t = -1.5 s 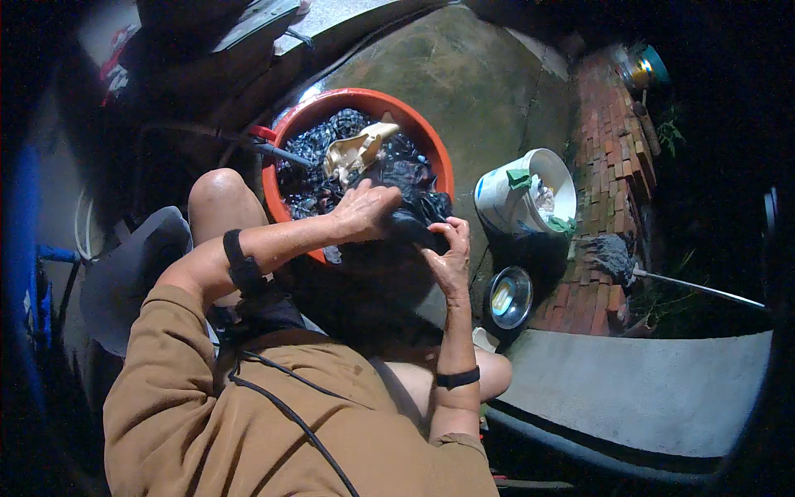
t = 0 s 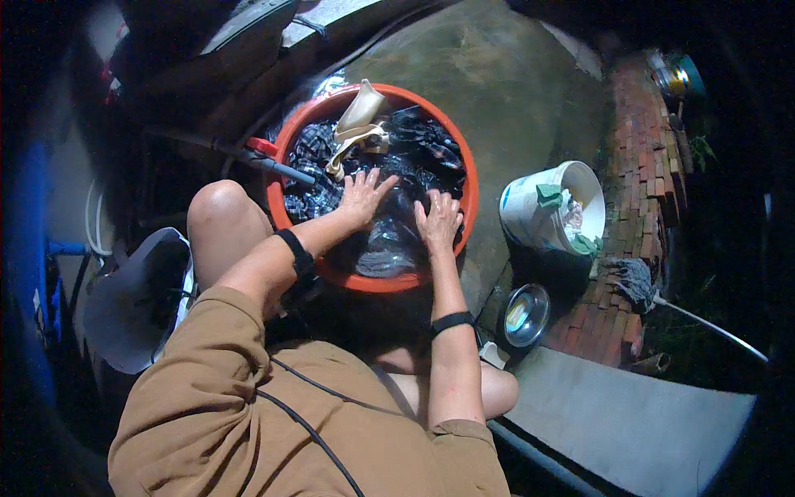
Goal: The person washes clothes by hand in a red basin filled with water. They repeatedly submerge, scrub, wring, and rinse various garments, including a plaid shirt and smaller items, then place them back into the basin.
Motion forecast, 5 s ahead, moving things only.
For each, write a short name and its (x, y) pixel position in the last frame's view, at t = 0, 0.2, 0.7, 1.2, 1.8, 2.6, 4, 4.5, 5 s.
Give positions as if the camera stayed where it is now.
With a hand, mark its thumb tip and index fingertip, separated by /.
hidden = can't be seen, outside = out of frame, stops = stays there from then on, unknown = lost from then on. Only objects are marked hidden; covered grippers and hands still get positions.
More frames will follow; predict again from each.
red plastic basin: (373, 188) (373, 188) (373, 188) (373, 188) (373, 188) (370, 189) (364, 178) (361, 178) (357, 181)
grey water pipe with red valve: (268, 163) (268, 163) (271, 162) (232, 108) (226, 122) hidden (241, 115) (252, 116) (252, 116)
black garment: (400, 203) (411, 210) (394, 212) (388, 206) (393, 216) (377, 203) (377, 203) (377, 203) (388, 193)
left hand: (368, 219)/(397, 177) (356, 221)/(392, 196) (240, 160)/(267, 134) (195, 131)/(202, 102) (199, 130)/(202, 100) unknown
right hand: (418, 205)/(430, 196) (411, 249)/(420, 238) (405, 260)/(415, 248) (407, 259)/(418, 245) (416, 249)/(432, 234) (455, 254)/(439, 252) (435, 249)/(433, 250) (439, 243)/(453, 240) (355, 227)/(380, 193)

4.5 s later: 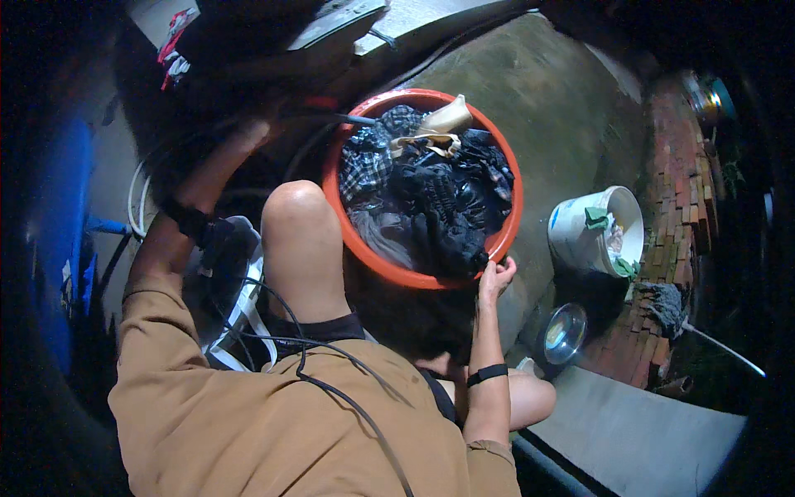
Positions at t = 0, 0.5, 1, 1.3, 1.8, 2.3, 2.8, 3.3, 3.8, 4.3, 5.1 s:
black garment: (447, 211) (456, 205) (444, 202) (444, 200) (449, 219) (426, 206) (469, 252) stops
beige bra: (436, 125) (436, 125) (436, 125) (436, 125) (436, 125) (427, 134) (431, 181) (428, 241) (432, 208) (419, 261) (419, 261)
pink underwear: hidden hidden hidden hidden hidden hidden (437, 138) (437, 138) (437, 138) (437, 138) (492, 176)
dark brown plaid garment: (487, 164) (487, 164) (487, 164) (487, 164) (487, 164) (487, 164) (487, 164) (487, 164) (487, 164) (468, 159) (445, 209)
left hand: (300, 115)/(301, 102) (402, 241)/(444, 186) (418, 203)/(445, 158) (420, 200)/(443, 158) (406, 241)/(412, 210) (405, 252)/(416, 229) (460, 158)/(445, 139) (437, 257)/(430, 205) (438, 214)/(433, 173) (435, 217)/(434, 185) (498, 147)/(489, 148)
right hand: (493, 257)/(505, 255) (419, 235)/(444, 204) (443, 192)/(460, 173) (441, 194)/(466, 175) (441, 236)/(453, 224) (424, 156)/(439, 127) (455, 218)/(456, 195) (458, 257)/(470, 227) (452, 180)/(467, 169) (435, 163)/(441, 159) (502, 229)/(505, 233)

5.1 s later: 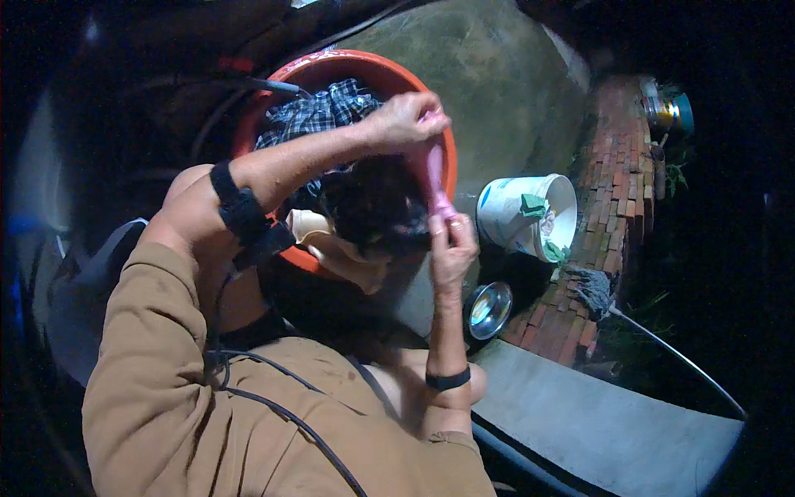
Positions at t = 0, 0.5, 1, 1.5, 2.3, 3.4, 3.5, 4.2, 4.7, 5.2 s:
pink underwear: (436, 168) (420, 154) (386, 127) (374, 128) (445, 145) (361, 133) (358, 134) (364, 128) (355, 164) (355, 167)
red and grey striped underwear: hidden (418, 107) (418, 107) (418, 107) (418, 107) (418, 107) (418, 107) (415, 122) (440, 256) (443, 174)
dark brown plaid garment: (373, 193) (373, 193) (356, 186) (357, 186) (367, 182) (367, 182) (367, 182) (376, 172) (309, 138) (309, 138)
left hand: (443, 129)/(430, 126) (411, 120)/(391, 107) (369, 184)/(361, 141) (366, 175)/(359, 132) (407, 118)/(407, 106) (361, 186)/(365, 127) (357, 215)/(368, 149) (340, 193)/(351, 140) (379, 168)/(371, 151) (376, 189)/(378, 174)
right hand: (436, 219)/(439, 223) (463, 156)/(477, 151) (379, 145)/(394, 133) (377, 145)/(392, 133) (505, 164)/(502, 157) (411, 152)/(433, 137) (405, 150)/(428, 131) (396, 148)/(410, 141) (363, 237)/(370, 222) (390, 186)/(395, 188)

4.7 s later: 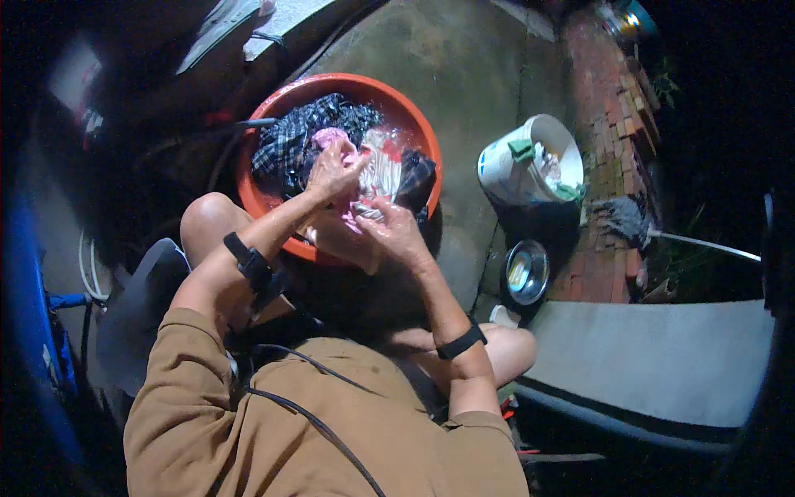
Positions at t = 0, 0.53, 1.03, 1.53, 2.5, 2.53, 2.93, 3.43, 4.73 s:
black garment: (398, 216) (398, 216) (398, 216) (393, 198) (385, 167) (386, 166) (370, 197) (372, 177) (376, 181)
pink underwear: (340, 164) (353, 164) (377, 153) (351, 158) (335, 169) (336, 168) (311, 196) stops
red and grey striped underwear: (379, 171) (391, 135) (372, 109) (375, 128) (362, 174) (361, 174) (351, 163) (335, 175) (326, 178)
left hand: (361, 160)/(352, 150) (371, 183)/(369, 170) (374, 146)/(365, 149) (374, 163)/(365, 161) (344, 210)/(355, 198) (344, 209)/(354, 198) (351, 162)/(344, 150) (365, 200)/(358, 182) (364, 194)/(352, 199)
right hand: (361, 219)/(365, 205) (382, 177)/(389, 178) (378, 145)/(385, 150) (378, 169)/(387, 169) (380, 164)/(402, 143) (382, 166)/(399, 146) (337, 255)/(336, 234) (369, 212)/(369, 187) (367, 222)/(376, 217)

